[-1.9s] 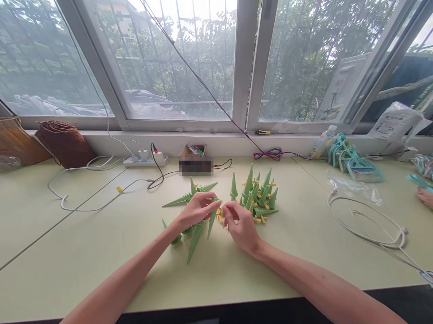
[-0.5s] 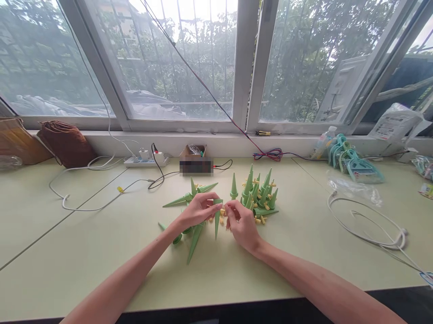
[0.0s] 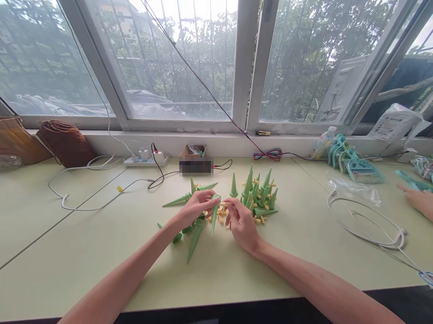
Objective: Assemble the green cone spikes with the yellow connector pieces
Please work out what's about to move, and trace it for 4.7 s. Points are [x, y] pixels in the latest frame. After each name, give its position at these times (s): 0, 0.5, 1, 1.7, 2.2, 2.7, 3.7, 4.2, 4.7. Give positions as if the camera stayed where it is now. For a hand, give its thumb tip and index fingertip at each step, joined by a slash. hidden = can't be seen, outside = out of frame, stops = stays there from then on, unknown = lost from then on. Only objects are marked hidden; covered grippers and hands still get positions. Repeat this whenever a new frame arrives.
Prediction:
right hand: [230, 206]/[222, 205] [224, 210]/[221, 206] [222, 212]/[221, 209] [223, 210]/[224, 214] [226, 208]/[224, 216] [228, 205]/[228, 216] [227, 206]/[225, 206] [224, 211]/[221, 215] [225, 210]/[225, 222]

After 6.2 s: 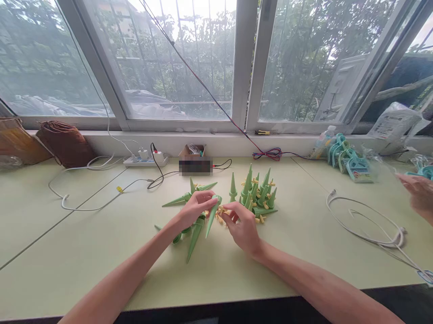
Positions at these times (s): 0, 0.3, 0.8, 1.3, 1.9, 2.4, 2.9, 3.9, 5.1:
green cone spike: [212, 216] [212, 217] [212, 218] [212, 219] [217, 223] [215, 219] stops
left hand: [219, 200]/[215, 206] [219, 203]/[219, 208] [219, 203]/[219, 207] [219, 205]/[220, 208] [223, 212]/[225, 213] [221, 206]/[220, 210] [219, 198]/[213, 207] [219, 199]/[214, 209] [219, 201]/[218, 208]
right hand: [223, 212]/[222, 212] [222, 213]/[221, 218] [220, 215]/[221, 219] [222, 213]/[224, 222] [228, 208]/[231, 224] [225, 208]/[226, 222] [224, 210]/[223, 205] [226, 210]/[218, 209] [227, 210]/[223, 209]

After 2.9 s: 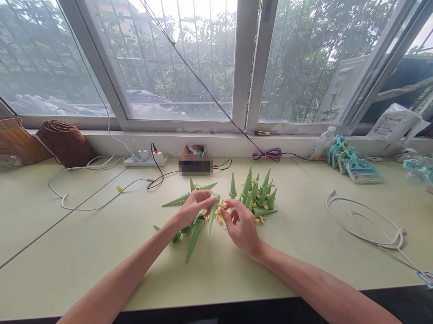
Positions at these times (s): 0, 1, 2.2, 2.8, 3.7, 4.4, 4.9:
left hand: [219, 198]/[213, 207] [219, 199]/[214, 209] [219, 201]/[218, 208] [219, 204]/[218, 208] [220, 207]/[221, 206] [222, 210]/[223, 207] [219, 204]/[219, 207]
right hand: [224, 210]/[223, 205] [225, 210]/[218, 209] [227, 210]/[222, 209] [226, 210]/[223, 208] [226, 209]/[223, 213] [226, 208]/[225, 217] [225, 207]/[225, 218]

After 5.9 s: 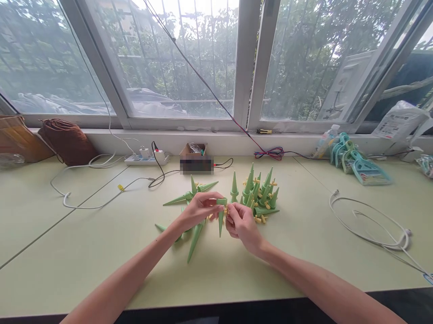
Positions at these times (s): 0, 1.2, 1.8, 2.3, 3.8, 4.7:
green cone spike: [221, 216] [220, 216] [212, 218] [212, 220] [215, 220] [209, 210]
left hand: [224, 208]/[224, 203] [225, 200]/[228, 199] [225, 203]/[233, 204] [226, 204]/[234, 206] [226, 202]/[231, 203] [215, 191]/[211, 193]
right hand: [227, 204]/[234, 218] [229, 206]/[231, 219] [224, 212]/[218, 210] [225, 212]/[219, 216] [226, 212]/[222, 209] [224, 211]/[223, 212]

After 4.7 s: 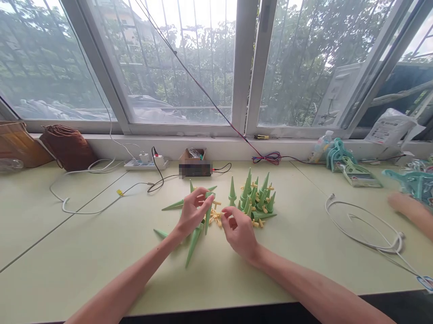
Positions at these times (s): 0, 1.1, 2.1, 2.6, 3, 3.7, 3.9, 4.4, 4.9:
green cone spike: [208, 214] [214, 218] [214, 224] stops
left hand: [214, 196]/[210, 198] [213, 202]/[212, 205] [216, 209]/[213, 213] [216, 202]/[212, 207] [216, 207]/[211, 212] [213, 203]/[211, 208] [213, 203]/[211, 208] [216, 202]/[214, 208] [217, 204]/[214, 209]
right hand: [222, 216]/[221, 217] [222, 224]/[216, 228] [221, 222]/[221, 231] [222, 218]/[220, 225] [224, 216]/[218, 218] [228, 212]/[224, 212] [228, 212]/[225, 212] [224, 214]/[222, 213] [224, 213]/[221, 214]

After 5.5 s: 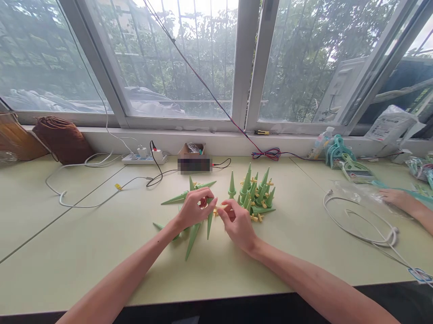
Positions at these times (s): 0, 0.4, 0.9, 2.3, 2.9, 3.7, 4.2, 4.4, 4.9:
right hand: [220, 209]/[220, 210] [221, 208]/[222, 218] [220, 210]/[220, 215] [217, 211]/[219, 212] [218, 210]/[219, 212] [220, 208]/[221, 222] [220, 208]/[221, 222] [219, 208]/[220, 217] [221, 206]/[221, 218]

